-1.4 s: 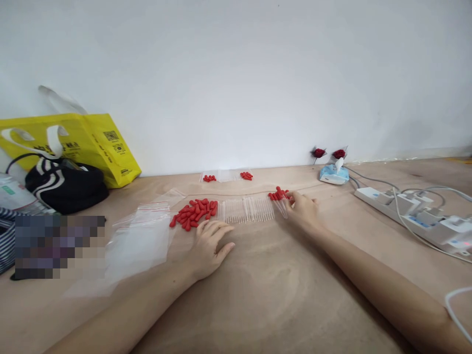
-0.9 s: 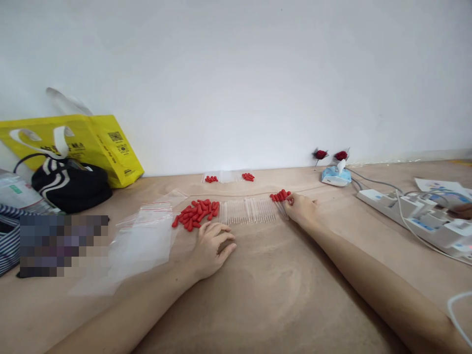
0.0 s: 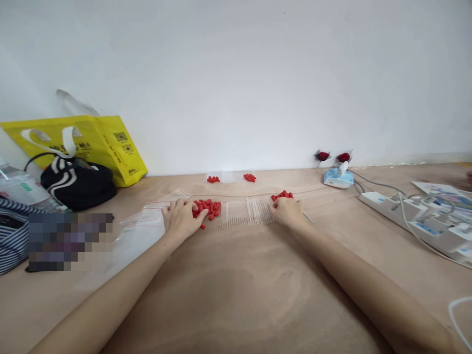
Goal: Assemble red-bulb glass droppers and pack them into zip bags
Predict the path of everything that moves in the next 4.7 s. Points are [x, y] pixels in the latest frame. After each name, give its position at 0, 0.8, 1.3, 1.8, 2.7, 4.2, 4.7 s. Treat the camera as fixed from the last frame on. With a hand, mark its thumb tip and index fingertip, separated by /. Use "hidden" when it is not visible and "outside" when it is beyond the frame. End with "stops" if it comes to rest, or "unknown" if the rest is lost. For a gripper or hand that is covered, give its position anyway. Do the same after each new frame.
red rubber bulb: [195, 212] [233, 249] [235, 242] [235, 243] [239, 249] [289, 196] [291, 197]
glass dropper tube: [271, 208] [251, 246] [251, 241] [249, 242] [249, 249] [294, 208] hidden
left hand: [206, 210]/[197, 211] [229, 252]/[228, 249] [236, 243]/[240, 245] [236, 243]/[238, 246] [237, 249]/[244, 251] [232, 245]/[233, 236] [232, 246]/[233, 240]
right hand: [272, 206]/[274, 212] [258, 250]/[255, 247] [259, 244]/[260, 246] [258, 246]/[254, 246] [261, 248]/[252, 250] [295, 203]/[294, 204] [291, 205]/[293, 205]

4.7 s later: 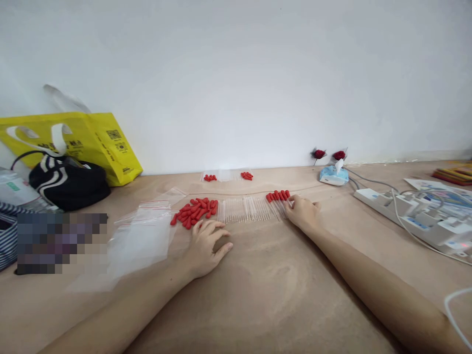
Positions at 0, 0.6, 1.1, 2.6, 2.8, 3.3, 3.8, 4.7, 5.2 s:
red rubber bulb: hidden hidden [203, 204] [225, 239] [227, 237] [233, 236] [233, 239] [234, 243] [234, 243]
glass dropper tube: hidden hidden [266, 208] [246, 256] [248, 253] [245, 235] [242, 239] [243, 243] [245, 242]
left hand: [229, 244]/[230, 238] [207, 215]/[205, 213] [208, 203]/[198, 206] [229, 241]/[231, 240] [227, 238]/[231, 235] [232, 238]/[239, 234] [234, 240]/[239, 242] [235, 243]/[240, 245] [237, 244]/[240, 248]
right hand: [287, 202]/[289, 202] [273, 205]/[273, 208] [273, 206]/[271, 206] [251, 256]/[247, 243] [251, 253]/[253, 254] [249, 238]/[244, 237] [247, 243]/[242, 243] [246, 242]/[243, 243] [251, 242]/[248, 245]

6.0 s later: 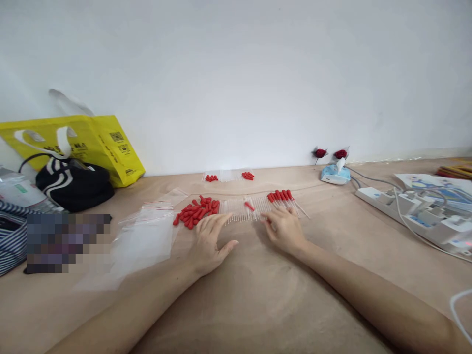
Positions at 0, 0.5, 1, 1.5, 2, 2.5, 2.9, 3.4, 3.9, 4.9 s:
red rubber bulb: [249, 206] [274, 196] hidden hidden hidden hidden hidden hidden hidden hidden
glass dropper tube: [259, 215] [280, 206] hidden hidden hidden hidden hidden hidden hidden hidden
red rubber bulb: hidden hidden hidden [197, 204] [214, 221] [235, 243] [230, 235] [229, 235] [233, 242] [232, 237]
glass dropper tube: hidden hidden hidden [260, 207] [251, 239] [249, 239] [248, 232] [244, 235] [247, 241] [247, 236]
left hand: [234, 240]/[232, 216] [220, 231]/[220, 222] [220, 231]/[219, 224] [203, 204]/[201, 202] [227, 231]/[228, 238] [235, 245]/[242, 243] [233, 236]/[236, 236] [234, 235]/[236, 238] [237, 242]/[239, 246] [235, 243]/[238, 232]
right hand: [265, 220]/[262, 220] [279, 204]/[280, 204] [270, 205]/[272, 205] [263, 210]/[266, 215] [258, 239]/[260, 241] [256, 240]/[253, 238] [258, 233]/[257, 237] [254, 239]/[250, 240] [260, 240]/[253, 244] [253, 236]/[254, 237]

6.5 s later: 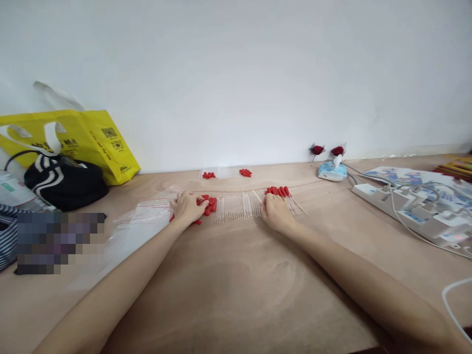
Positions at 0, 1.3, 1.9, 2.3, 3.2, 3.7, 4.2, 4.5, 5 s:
red rubber bulb: [200, 201] [230, 233] [232, 241] [232, 238] [234, 241] [236, 234] [265, 195] stops
glass dropper tube: [259, 199] [242, 233] [244, 238] [243, 237] [246, 240] [249, 236] [270, 204] hidden hidden
left hand: [209, 200]/[203, 202] [233, 233]/[235, 236] [236, 241]/[238, 245] [237, 239]/[239, 240] [237, 242]/[233, 249] [238, 241]/[240, 225] [230, 233]/[232, 225] [228, 230]/[228, 230] [218, 199]/[214, 200]
right hand: [264, 204]/[265, 204] [252, 239]/[245, 239] [250, 238]/[247, 241] [247, 236]/[245, 237] [250, 239]/[251, 244] [252, 236]/[253, 238] [268, 199]/[269, 202] [266, 199]/[267, 204] [264, 202]/[265, 204]

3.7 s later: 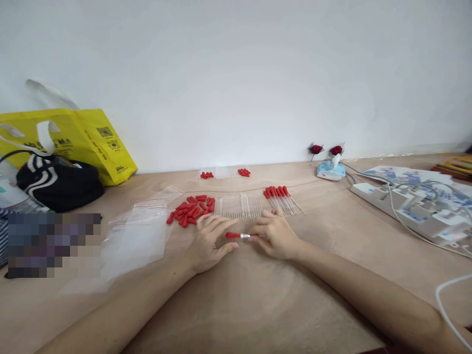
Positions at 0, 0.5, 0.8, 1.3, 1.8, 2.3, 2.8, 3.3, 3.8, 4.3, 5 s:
red rubber bulb: [233, 235] [263, 195] stops
glass dropper tube: [247, 236] [268, 204] hidden hidden hidden hidden hidden hidden hidden hidden hidden
red rubber bulb: hidden hidden hidden [209, 196] [215, 197] [227, 238] [227, 233] [227, 234] [229, 240] stops
glass dropper tube: hidden hidden hidden hidden [261, 199] [248, 229] [243, 232] [240, 235] [241, 239] stops
left hand: [236, 241]/[237, 225] [228, 233]/[230, 226] [226, 230]/[226, 230] [215, 199]/[212, 200] [219, 202]/[218, 201] [222, 246]/[230, 234] [229, 236]/[231, 235] [231, 235]/[234, 236] [232, 241]/[235, 245] stops
right hand: [250, 236]/[252, 238] [266, 199]/[267, 202] [264, 199]/[265, 203] [262, 202]/[263, 204] [264, 201]/[266, 205] [258, 233]/[253, 234] [253, 237]/[249, 238] [249, 240]/[245, 242] [253, 237]/[246, 242] [245, 239]/[243, 243] [241, 244]/[242, 245]

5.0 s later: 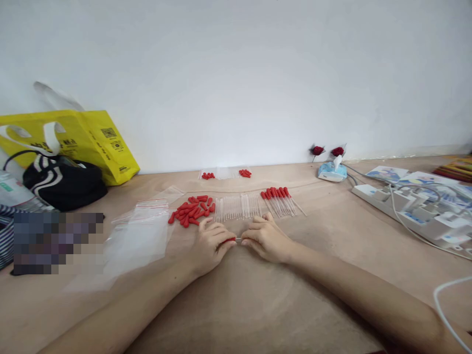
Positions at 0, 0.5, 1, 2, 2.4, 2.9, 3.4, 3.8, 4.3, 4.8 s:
red rubber bulb: [232, 240] [266, 193] hidden hidden hidden hidden hidden hidden hidden hidden
glass dropper tube: [240, 240] [271, 202] hidden hidden hidden hidden hidden hidden hidden hidden
red rubber bulb: hidden hidden hidden [217, 210] [227, 241] [227, 236] [225, 240] [227, 243] [228, 246] [238, 219]
glass dropper tube: hidden hidden hidden [260, 207] [254, 225] [242, 237] [240, 241] [240, 242] [239, 245] [252, 224]
left hand: [234, 241]/[237, 244] [220, 230]/[218, 219] [217, 226]/[213, 227] [212, 212]/[215, 212] [228, 244]/[234, 237] [228, 237]/[232, 238] [229, 239]/[232, 244] [232, 244]/[234, 248] [232, 247]/[235, 251] [228, 241]/[229, 221]
right hand: [242, 244]/[243, 246] [270, 199]/[270, 199] [262, 201]/[265, 205] [262, 210]/[262, 213] [261, 230]/[261, 233] [250, 243]/[246, 243] [248, 244]/[244, 245] [252, 242]/[245, 245] [244, 243]/[241, 247] [258, 226]/[256, 227]

